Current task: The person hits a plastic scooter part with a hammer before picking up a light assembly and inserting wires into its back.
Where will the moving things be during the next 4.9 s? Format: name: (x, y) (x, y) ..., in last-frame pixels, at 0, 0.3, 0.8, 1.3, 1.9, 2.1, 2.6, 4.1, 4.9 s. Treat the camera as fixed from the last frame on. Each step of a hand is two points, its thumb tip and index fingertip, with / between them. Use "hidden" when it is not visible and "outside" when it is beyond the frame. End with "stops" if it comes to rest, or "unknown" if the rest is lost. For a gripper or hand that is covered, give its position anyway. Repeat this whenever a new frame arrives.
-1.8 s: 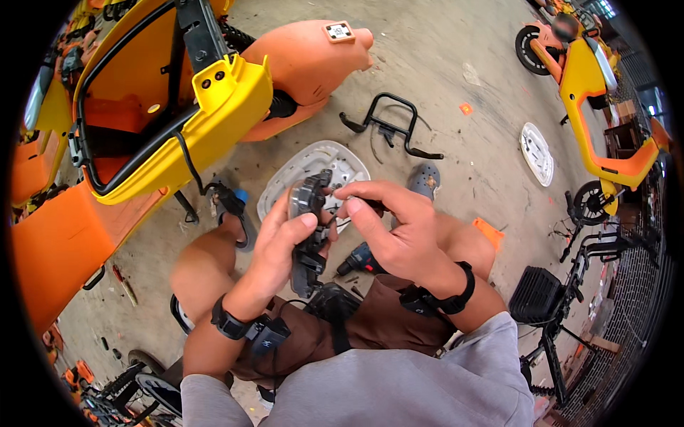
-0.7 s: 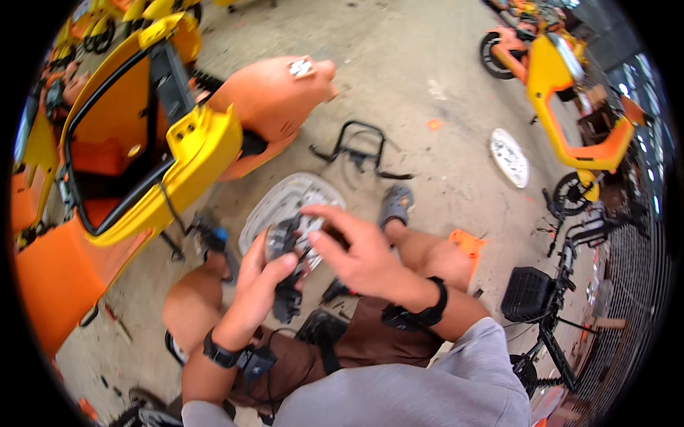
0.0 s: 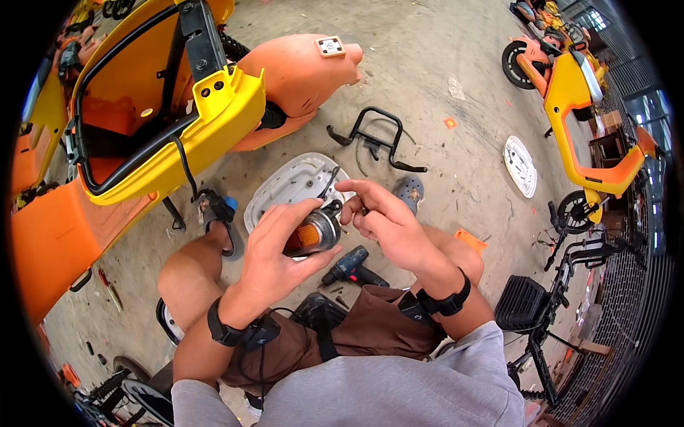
black light assembly with clear lens and cable: (314, 233) (310, 231) (302, 237) (300, 243) (303, 256) (301, 256) (309, 254) (312, 237) (309, 242)
small thin metal bit: hidden (355, 202) hidden hidden (340, 204) (333, 202) (339, 202) hidden hidden
left hand: (333, 250)/(319, 203) (332, 247)/(313, 190) (320, 243)/(298, 192) (313, 237)/(301, 193) (306, 236)/(310, 190) (303, 237)/(309, 191) (310, 233)/(317, 188) (332, 241)/(316, 193) (332, 254)/(322, 212)
right hand: (358, 217)/(339, 191) (353, 213)/(344, 181) (346, 208)/(333, 194) (353, 205)/(347, 188) (357, 214)/(358, 198) (350, 214)/(350, 200) (350, 217)/(353, 202) (334, 210)/(323, 190) (333, 205)/(316, 201)

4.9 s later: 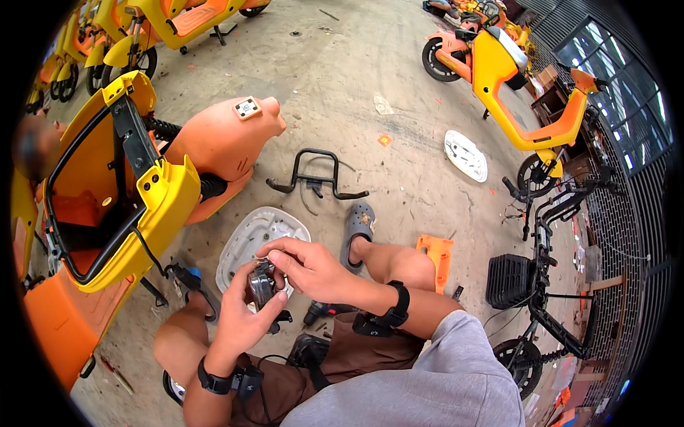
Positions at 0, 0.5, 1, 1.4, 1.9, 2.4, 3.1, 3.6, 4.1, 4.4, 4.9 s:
black light assembly with clear lens and cable: (264, 290) (264, 292) (267, 294) (264, 292) (264, 293) (262, 295) (259, 294) (255, 291) (248, 290) (250, 294) (238, 291)
left hand: (286, 297)/(268, 263) (285, 299)/(267, 264) (288, 302)/(271, 268) (288, 299)/(268, 263) (287, 300)/(271, 267) (284, 296)/(262, 264) (277, 290)/(261, 262) (271, 286)/(256, 259) (262, 286)/(249, 262) (263, 286)/(251, 261) (246, 276)/(232, 254)
right hand: (272, 255)/(260, 255) (271, 260)/(259, 260) (272, 256)/(260, 260) (272, 262)/(263, 256) (273, 257)/(259, 258) (272, 261)/(258, 257) (271, 264)/(259, 258) (272, 265)/(260, 259) stops

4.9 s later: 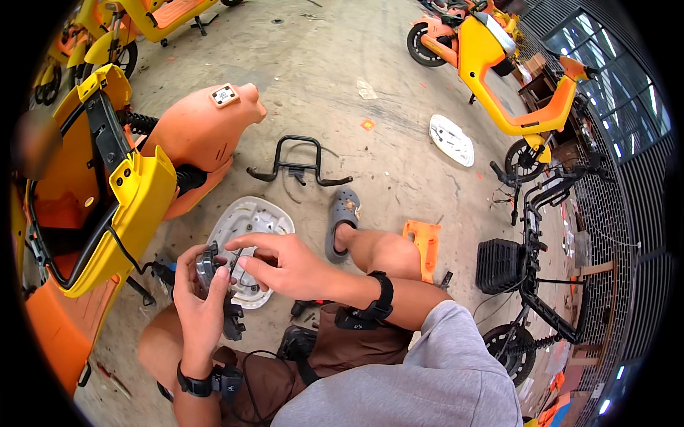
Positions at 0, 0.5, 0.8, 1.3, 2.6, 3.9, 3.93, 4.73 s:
black light assembly with clear lens and cable: (217, 286) (233, 297) (235, 304) (250, 303) (237, 282) (244, 279) stops
small thin metal bit: hidden hidden hidden (245, 258) (259, 259) hidden hidden hidden
left hand: (224, 270)/(209, 248) (231, 267)/(225, 248) (237, 275)/(232, 249) (248, 284)/(235, 238) (246, 285)/(216, 229) (261, 291)/(227, 237) (261, 292)/(228, 238) (262, 295)/(235, 243)
right hand: (245, 262)/(231, 250) (246, 262)/(235, 248) (245, 266)/(236, 253) (254, 259)/(244, 252) (267, 262)/(256, 251) (271, 277)/(273, 265) (271, 278)/(273, 266) (275, 283)/(277, 269)

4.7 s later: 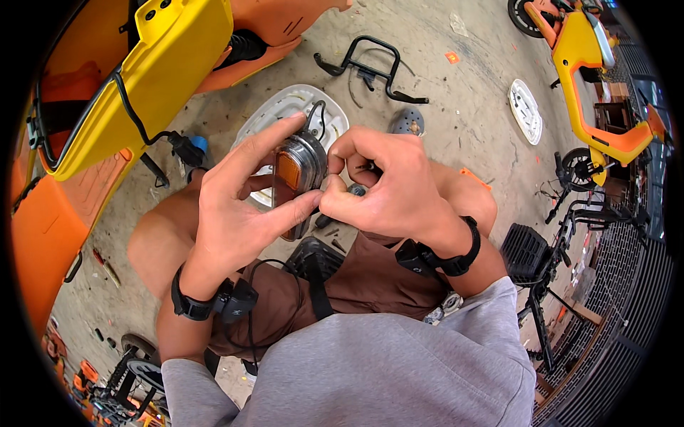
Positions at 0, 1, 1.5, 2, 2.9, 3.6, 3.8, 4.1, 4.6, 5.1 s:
black light assembly with clear lens and cable: (298, 179) (295, 182) (301, 184) (293, 184) (294, 183) (301, 185) (288, 191) (278, 195) (280, 182) (280, 181)
small thin metal bit: hidden hidden hidden hidden hidden hidden hidden hidden (327, 167) (300, 179)
left hand: (312, 200)/(297, 120) (315, 194)/(293, 112) (317, 199)/(304, 119) (310, 191)/(294, 111) (307, 197)/(298, 117) (311, 205)/(304, 124) (299, 197)/(296, 118) (256, 179)/(282, 99) (280, 186)/(279, 98) (296, 187)/(278, 104)
right hand: (335, 188)/(344, 170) (332, 182)/(333, 166) (335, 186)/(341, 174) (332, 184)/(331, 165) (335, 184)/(338, 167) (332, 185)/(336, 175) (343, 160)/(344, 148) (373, 149)/(343, 106) (331, 181)/(325, 145) (317, 193)/(313, 169)

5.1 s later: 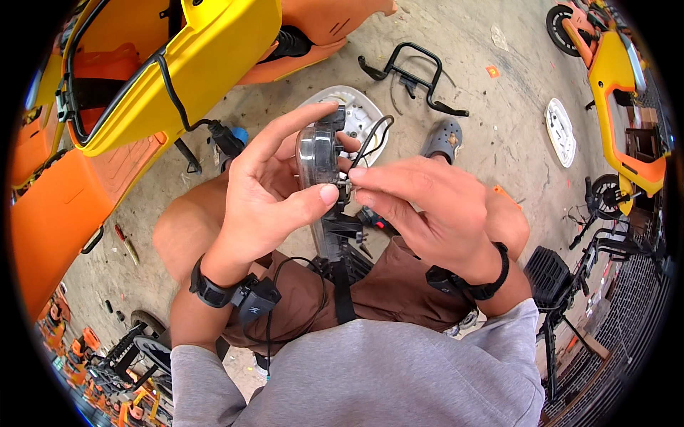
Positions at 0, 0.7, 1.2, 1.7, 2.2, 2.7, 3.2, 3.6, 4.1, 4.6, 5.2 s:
black light assembly with clear lens and cable: (324, 183) (332, 189) (332, 199) (330, 204) (328, 208) (318, 206) (321, 206) (324, 204) (328, 207) (308, 169) (312, 191)
small thin metal bit: (345, 183) (349, 180) (346, 177) (351, 175) (351, 173) (360, 183) (345, 185) (344, 181) (348, 179) (346, 190) (343, 209)
left hand: (341, 191)/(327, 105) (349, 194)/(327, 105) (345, 195)/(331, 113) (341, 201)/(333, 119) (341, 201)/(333, 119) (332, 205)/(322, 117) (337, 204)/(324, 119) (340, 203)/(329, 125) (345, 204)/(334, 126) (334, 196)/(281, 96) (332, 255)/(309, 117)
right hand: (360, 198)/(361, 174) (365, 187)/(368, 171) (361, 184)/(369, 170) (362, 183)/(371, 169) (363, 179)/(365, 169) (361, 195)/(358, 181) (353, 194)/(356, 182) (357, 188)/(358, 179) (359, 186)/(359, 175) (359, 197)/(357, 173) (361, 225)/(369, 199)

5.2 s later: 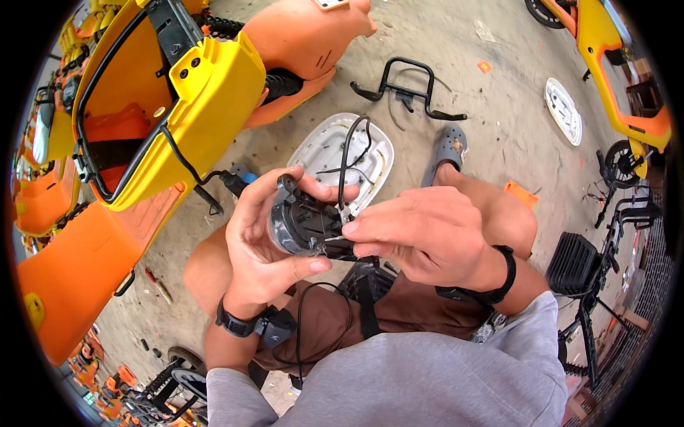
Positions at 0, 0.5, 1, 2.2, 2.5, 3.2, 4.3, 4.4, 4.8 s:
black light assembly with clear lens and cable: (308, 226) (310, 223) (311, 223) (321, 221) stops
small thin metal bit: (336, 238) (333, 240) (335, 239) (339, 214) (341, 212) (338, 214) (343, 211) (344, 210) hidden
left hand: (333, 277)/(297, 163) (334, 278)/(299, 163) (337, 275)/(302, 160) (346, 241)/(296, 155) (348, 234)/(313, 167) (349, 236)/(322, 172) (347, 242)/(322, 181) (348, 242)/(325, 184) (346, 236)/(320, 181)
right hand: (355, 249)/(355, 226) (353, 255)/(356, 233) (354, 249)/(357, 231) (359, 221)/(359, 209) (357, 219)/(357, 207) (350, 224)/(355, 219) (358, 202)/(351, 232) (360, 202)/(352, 233) (351, 212)/(350, 226)

